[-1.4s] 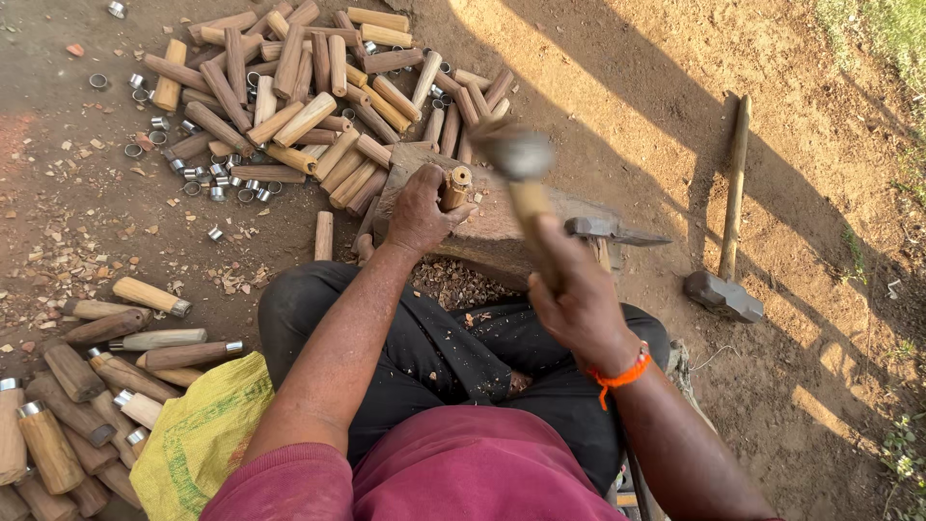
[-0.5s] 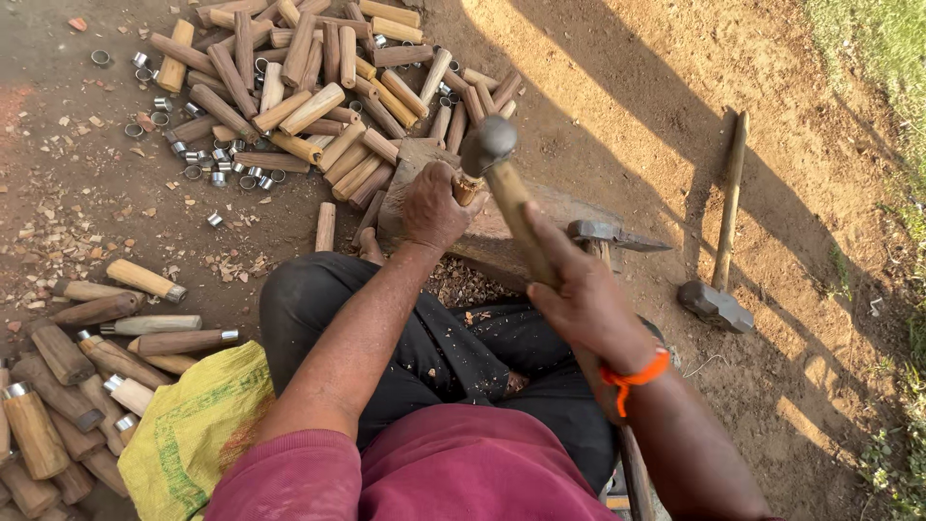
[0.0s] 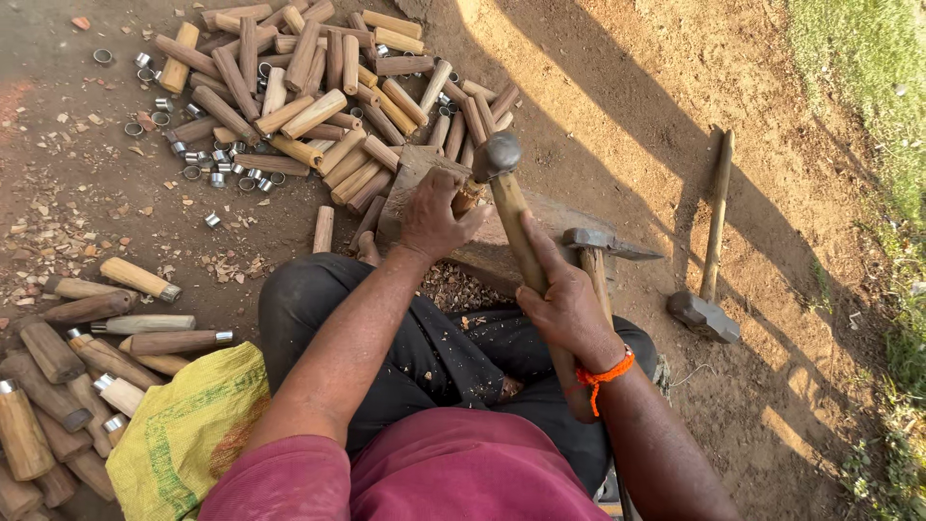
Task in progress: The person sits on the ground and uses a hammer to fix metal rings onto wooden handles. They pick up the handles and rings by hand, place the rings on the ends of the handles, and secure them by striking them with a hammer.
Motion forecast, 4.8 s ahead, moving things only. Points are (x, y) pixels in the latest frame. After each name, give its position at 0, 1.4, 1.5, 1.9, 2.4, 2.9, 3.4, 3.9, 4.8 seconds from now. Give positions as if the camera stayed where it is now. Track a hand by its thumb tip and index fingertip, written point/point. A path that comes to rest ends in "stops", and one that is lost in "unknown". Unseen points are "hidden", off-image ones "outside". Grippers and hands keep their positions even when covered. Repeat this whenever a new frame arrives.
small hammer with wooden shaft: (530, 253) (552, 297) (551, 309) (639, 357) stops
wooden handle with metal ring: (466, 198) (450, 184) (451, 191) (510, 277) (525, 316) (528, 342) (561, 293) (565, 296) (550, 333)
left hand: (479, 210)/(454, 189) (472, 201)/(450, 174) (469, 193)/(459, 161) (514, 244)/(507, 256) (539, 285)/(526, 293) (545, 301)/(531, 306) (529, 265)/(553, 247) (536, 276)/(558, 257) (543, 310)/(569, 305)
right hand: (520, 290)/(528, 211) (533, 327)/(555, 253) (530, 331)/(539, 264) (502, 295)/(501, 290) (530, 333)/(512, 327) (555, 343)/(519, 350) (564, 315)/(544, 305) (567, 326)/(550, 316) (573, 339)/(521, 349)

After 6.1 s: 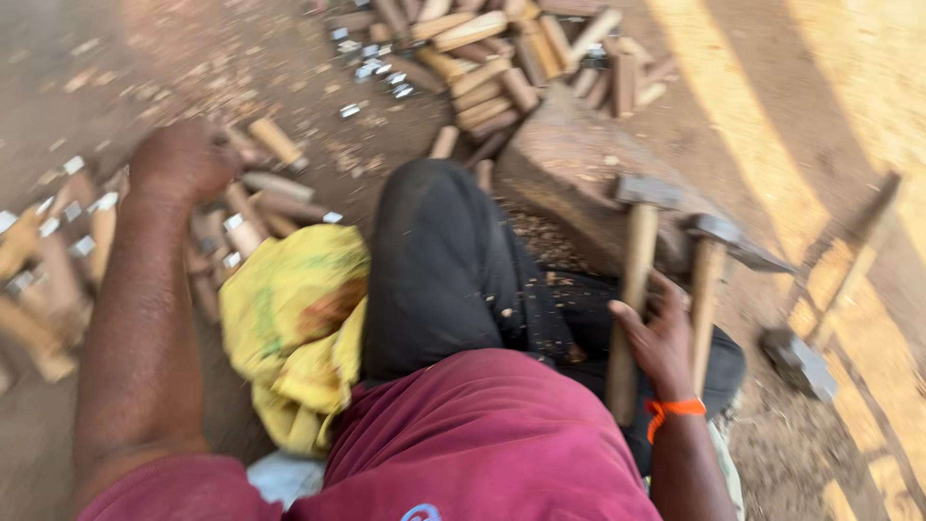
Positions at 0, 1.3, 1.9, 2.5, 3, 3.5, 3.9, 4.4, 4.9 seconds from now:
small hammer with wooden shaft: (634, 282) (605, 323) (605, 310) (609, 328) (621, 347) stops
adze with curved blade: (705, 297) (705, 297) (705, 297) (705, 297) (743, 315) (735, 330) (738, 308) (710, 300) (754, 241)
plain pale wooden handle: (443, 145) (443, 145) (443, 145) (433, 124) (599, 87) (621, 169) (624, 159) (628, 180) (625, 187)
left hand: (256, 162)/(232, 170) (353, 198)/(352, 196) (470, 176)/(443, 163) (416, 98)/(455, 91) (613, 56)/(627, 60) (602, 180)/(611, 147) (655, 137)/(661, 120) (649, 146)/(642, 161) (649, 158)/(640, 175)
right hand: (613, 306)/(651, 271) (612, 334)/(625, 308) (611, 330)/(623, 303) (608, 328)/(620, 306) (691, 334)/(733, 310) (697, 371)/(745, 322) (689, 335)/(745, 279) (668, 338)/(724, 276) (687, 311)/(744, 235)

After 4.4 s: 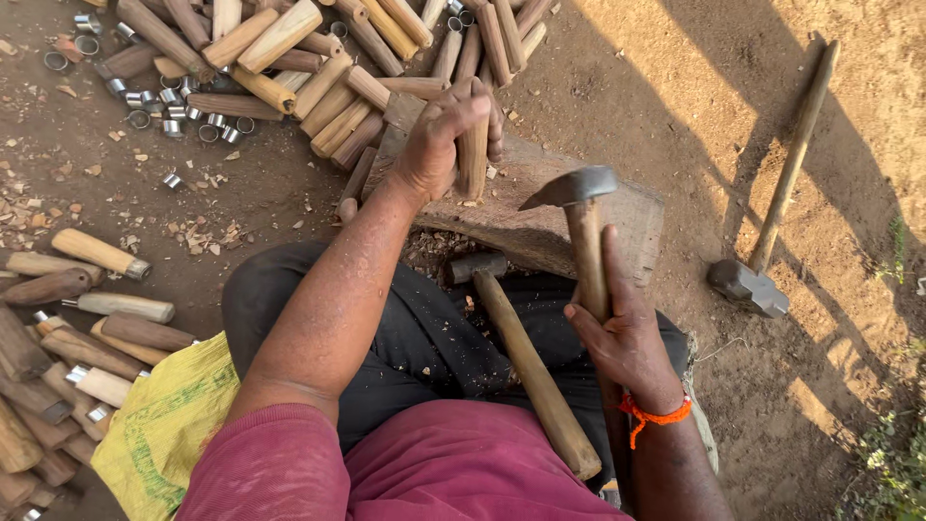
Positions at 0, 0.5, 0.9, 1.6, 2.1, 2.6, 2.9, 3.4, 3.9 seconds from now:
adze with curved blade: (590, 282) (610, 262) (678, 256) (568, 242) (560, 246) (580, 256) (551, 260) (557, 264) (558, 250)
left hand: (478, 105)/(484, 116) (486, 115)/(487, 134) (485, 115)/(489, 132) (488, 110)/(486, 127) (488, 111)/(487, 130) (482, 115)/(483, 133) (487, 112)/(494, 126) (482, 95)/(493, 126) (489, 112)/(491, 137)
right hand: (569, 311)/(609, 228) (568, 307)/(601, 218) (594, 301)/(674, 201) (540, 282)/(558, 194) (542, 297)/(564, 216) (551, 300)/(580, 214) (537, 289)/(552, 208) (540, 298)/(562, 218) (546, 293)/(556, 211)

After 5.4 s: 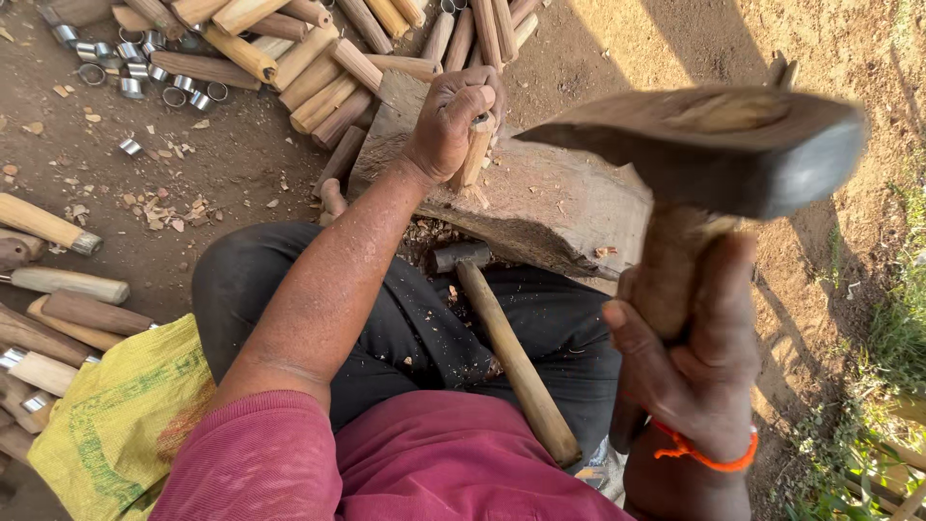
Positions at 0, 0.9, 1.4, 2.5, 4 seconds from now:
adze with curved blade: (674, 260) (573, 269) (675, 256) (553, 250) (569, 273)
plain pale wooden handle: (475, 151) (459, 132) (471, 149) (464, 137) (475, 153)
left hand: (484, 96)/(486, 121) (442, 33)/(482, 83) (488, 105)/(478, 125) (485, 88)/(478, 112) (503, 101)/(485, 111)
right hand: (595, 309)/(672, 235) (553, 286)/(588, 214) (611, 304)/(692, 218) (541, 291)/(549, 227) (545, 266)/(583, 262)

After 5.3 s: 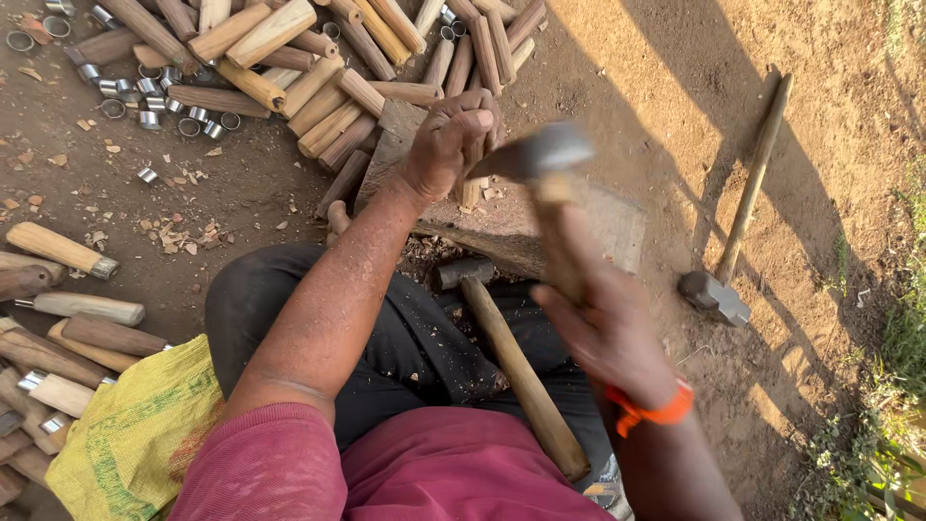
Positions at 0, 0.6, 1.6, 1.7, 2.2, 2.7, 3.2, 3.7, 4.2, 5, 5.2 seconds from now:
adze with curved blade: (564, 253) (567, 259) (598, 257) (707, 276) (692, 271) (577, 280) (631, 265) (622, 257) (610, 262) (559, 264) (669, 279)
left hand: (485, 115)/(482, 138) (485, 114)/(484, 136) (485, 109)/(485, 132) (484, 116)/(481, 138) (481, 115)/(477, 137) (467, 78)/(492, 116) (485, 112)/(490, 139) (496, 118)/(489, 143) (493, 112)/(495, 134) (498, 107)/(499, 134) (497, 112)/(493, 140)
right hand: (542, 296)/(562, 219) (546, 296)/(580, 205) (562, 302)/(609, 213) (624, 323)/(706, 243) (609, 308)/(742, 213) (560, 304)/(594, 234) (592, 311)/(643, 221) (572, 294)/(629, 187) (578, 316)/(620, 238) (543, 297)/(565, 215) (605, 330)/(673, 243)

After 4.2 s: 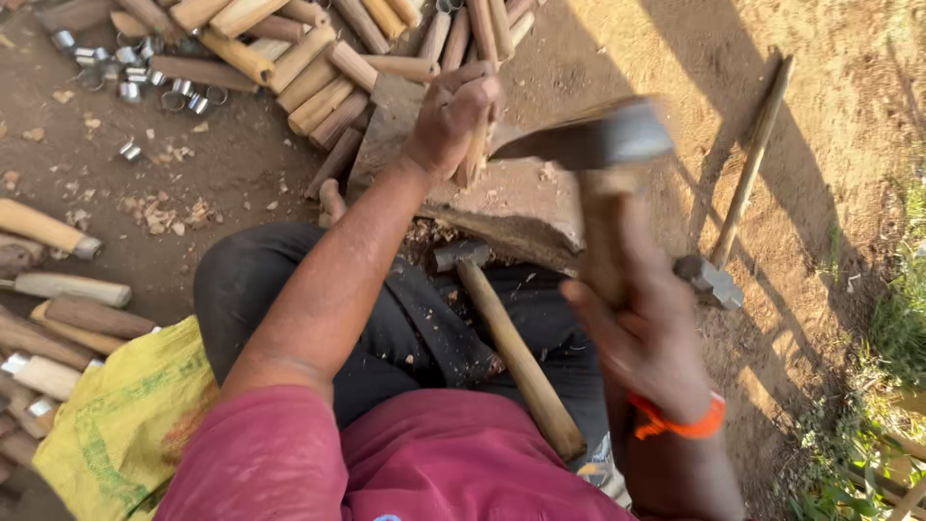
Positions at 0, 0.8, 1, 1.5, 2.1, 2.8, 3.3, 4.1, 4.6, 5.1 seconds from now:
adze with curved blade: (608, 249) (557, 251) (669, 265) (671, 265) (558, 251) (602, 240) (610, 243) (599, 272) (555, 248) (594, 254)
left hand: (491, 95)/(493, 119) (497, 91)/(496, 119) (496, 96)/(491, 124) (491, 87)/(491, 111) (477, 64)/(485, 99) (486, 75)/(490, 101) (487, 93)/(482, 113) (494, 102)/(491, 126) (487, 82)/(491, 112) (492, 92)/(488, 111)
right hand: (575, 304)/(619, 225) (541, 284)/(565, 201) (603, 316)/(674, 229) (611, 299)/(716, 207) (541, 280)/(571, 197) (563, 277)/(600, 187) (574, 293)/(628, 205) (558, 305)/(569, 230) (543, 285)/(555, 206) (565, 286)/(599, 201)

